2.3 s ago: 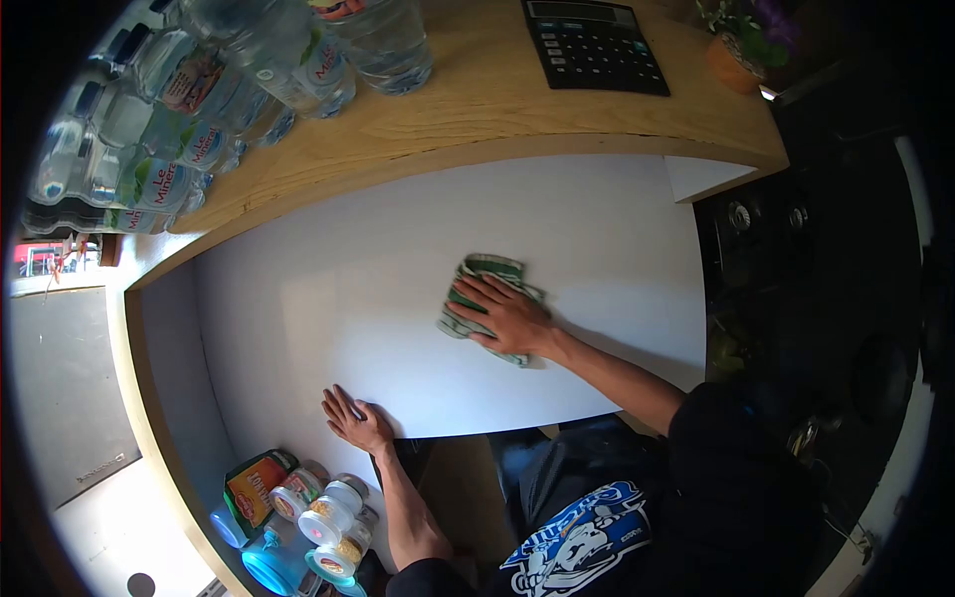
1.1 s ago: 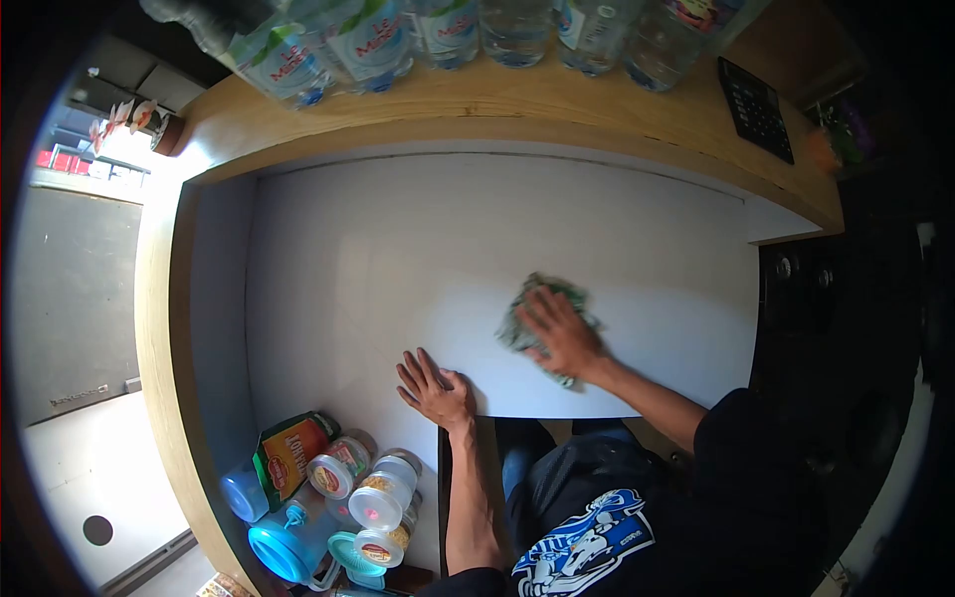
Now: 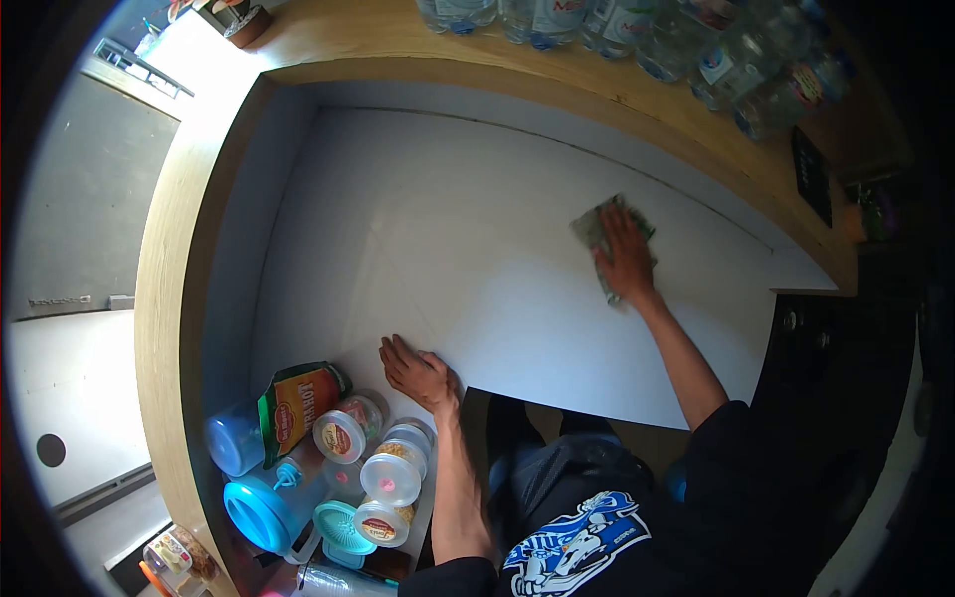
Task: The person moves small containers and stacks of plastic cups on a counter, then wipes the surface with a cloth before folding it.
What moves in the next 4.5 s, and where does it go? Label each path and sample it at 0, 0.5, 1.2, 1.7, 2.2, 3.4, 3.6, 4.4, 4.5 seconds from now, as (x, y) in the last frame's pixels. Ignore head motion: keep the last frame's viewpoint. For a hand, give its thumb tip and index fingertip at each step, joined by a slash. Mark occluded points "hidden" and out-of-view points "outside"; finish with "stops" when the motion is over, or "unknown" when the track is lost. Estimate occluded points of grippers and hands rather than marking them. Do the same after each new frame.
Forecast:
green checked cloth: (615, 243) (474, 224) (528, 167) (419, 293) (456, 159) (366, 200) (365, 236) (307, 196) (315, 223)
right hand: (594, 248)/(604, 210) (453, 241)/(450, 197) (507, 171)/(510, 139) (414, 333)/(387, 301) (440, 172)/(433, 140) (356, 221)/(344, 188) (366, 256)/(350, 241) (305, 219)/(287, 204) (316, 249)/(291, 233)

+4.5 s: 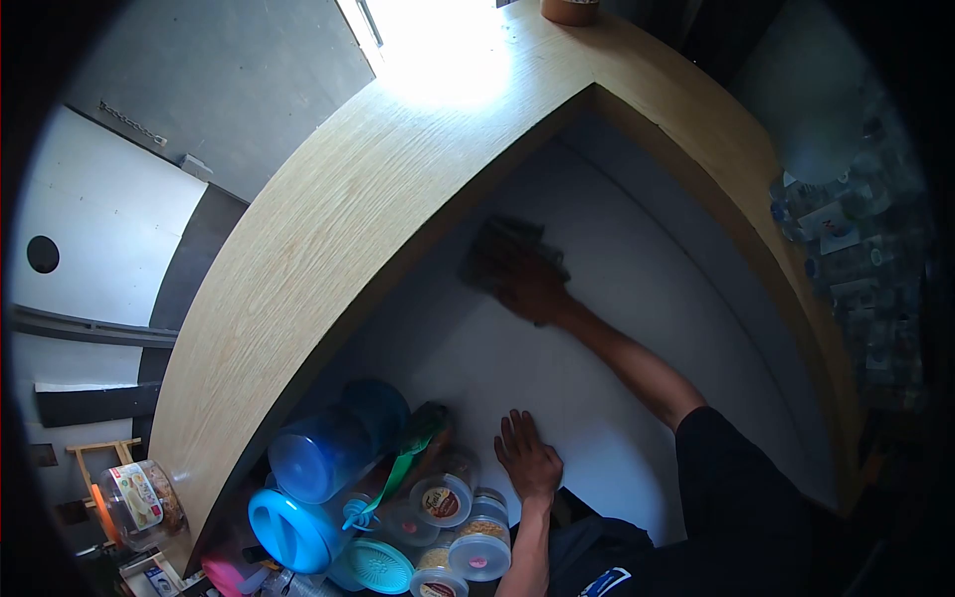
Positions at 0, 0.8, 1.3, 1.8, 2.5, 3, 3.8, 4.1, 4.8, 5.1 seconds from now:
green checked cloth: (512, 261) (475, 289) (634, 292) (584, 413) (607, 425) (707, 524) (699, 500) (750, 528) (777, 502) (730, 487)
left hand: (542, 447)/(524, 414) (541, 447)/(524, 414) (539, 446)/(526, 416) (543, 443)/(527, 416) (533, 437)/(524, 411) (531, 448)/(528, 421) (540, 446)/(521, 428) (559, 449)/(533, 437) (564, 454)/(540, 443) (565, 453)/(540, 441)
right hand: (495, 287)/(480, 255) (451, 320)/(438, 287) (611, 302)/(623, 270) (557, 443)/(562, 407) (571, 451)/(590, 417) (680, 531)/(706, 515) (673, 513)/(699, 493) (734, 527)/(755, 518) (772, 492)/(787, 490) (705, 495)/(733, 475)

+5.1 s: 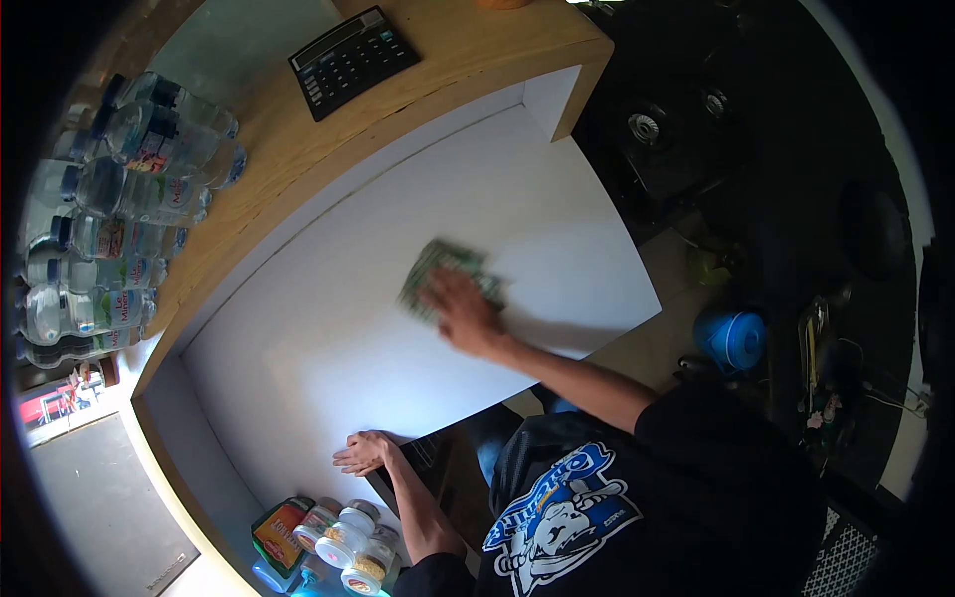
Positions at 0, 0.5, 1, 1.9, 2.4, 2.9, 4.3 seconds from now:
green checked cloth: (451, 282) (522, 212) (501, 140) (427, 283) (331, 266) (352, 392) (295, 315)
left hand: (345, 443)/(331, 455) (346, 443)/(334, 456) (348, 443)/(335, 456) (349, 443)/(334, 455) (351, 441)/(333, 456) (356, 449)/(330, 456) (367, 479)/(340, 464)
right hand: (437, 327)/(421, 287) (502, 238)/(504, 199) (464, 157)/(478, 123) (431, 306)/(403, 292) (324, 283)/(307, 262) (370, 417)/(340, 415) (311, 327)/(284, 321)

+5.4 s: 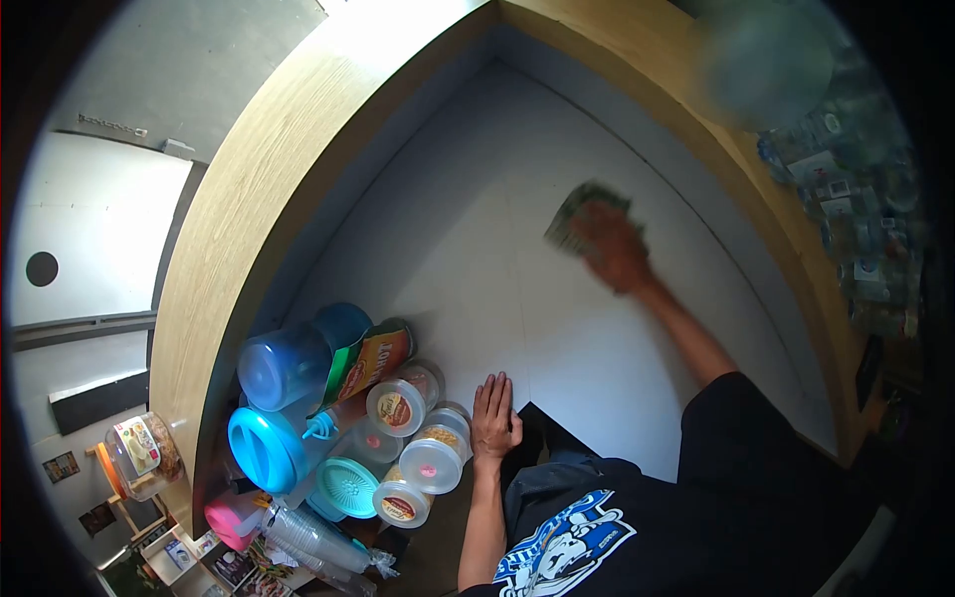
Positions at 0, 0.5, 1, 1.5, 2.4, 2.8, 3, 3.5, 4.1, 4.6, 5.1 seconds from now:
green checked cloth: (594, 225) (514, 223) (561, 246) (565, 125) (420, 171) (411, 253) (486, 194) (455, 269) (453, 243) (450, 297) (406, 271)
right hand: (588, 257)/(574, 218) (497, 259)/(494, 214) (556, 280)/(542, 241) (552, 136)/(549, 105) (397, 197)/(393, 160) (409, 293)/(381, 263) (482, 225)/(460, 196) (442, 304)/(433, 264) (441, 276)/(428, 242) (440, 334)/(420, 306) (397, 301)/(376, 275)

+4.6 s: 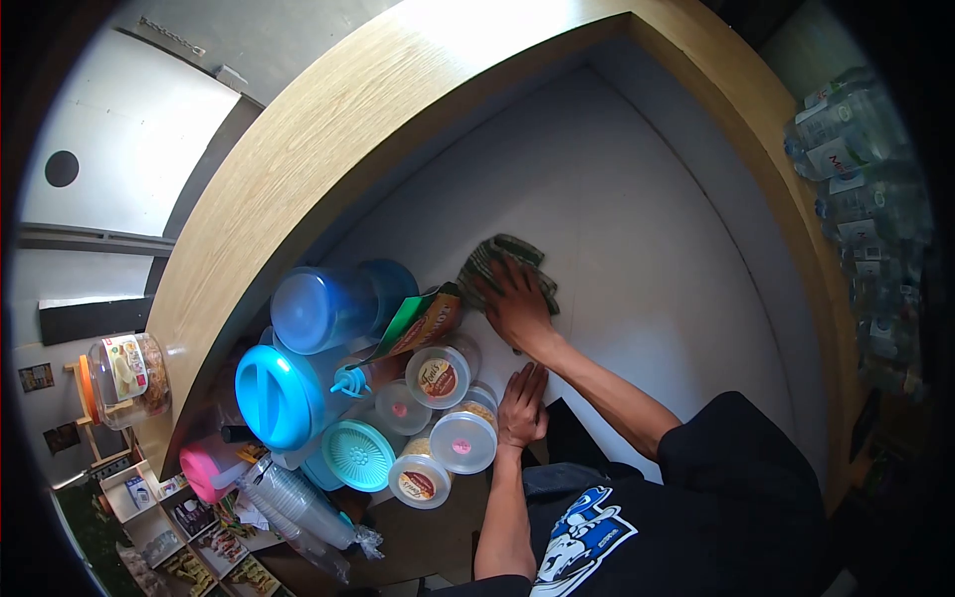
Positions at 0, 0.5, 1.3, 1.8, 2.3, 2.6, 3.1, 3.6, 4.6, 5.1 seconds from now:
green checked cloth: (507, 278) (467, 241) (602, 197) (586, 300) (630, 169) (507, 225) (588, 96) (488, 229) (576, 346) (737, 286)
right hand: (488, 312)/(476, 280) (451, 270)/(436, 239) (579, 211)/(595, 177) (575, 339)/(569, 300) (602, 171)/(623, 144) (502, 255)/(480, 225) (566, 98)/(568, 84) (466, 269)/(460, 227) (552, 381)/(554, 341) (718, 292)/(738, 270)

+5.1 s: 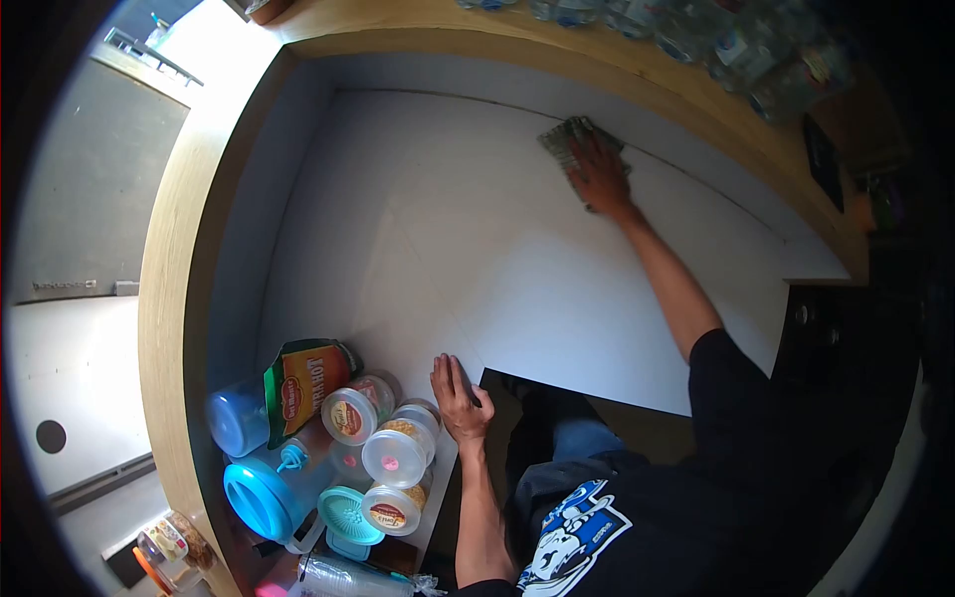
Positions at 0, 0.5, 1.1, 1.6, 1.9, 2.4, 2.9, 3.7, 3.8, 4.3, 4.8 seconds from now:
green checked cloth: (582, 154) (557, 334) (621, 180) (672, 353) (756, 380) (701, 285) (697, 201) (774, 255) (774, 264) (779, 306) (769, 354)
left hand: (474, 389)/(453, 357) (473, 388)/(452, 357) (472, 388)/(456, 356) (474, 389)/(456, 358) (465, 387)/(452, 357) (494, 404)/(472, 376) (523, 507)/(514, 496) unknown
right hand: (569, 173)/(571, 140) (550, 370)/(535, 337) (596, 191)/(611, 163) (642, 372)/(664, 342) (741, 376)/(763, 365) (671, 299)/(693, 272) (673, 202)/(692, 184) (759, 260)/(774, 247) (759, 269)/(774, 256) (766, 304)/(785, 295) (748, 364)/(772, 347)

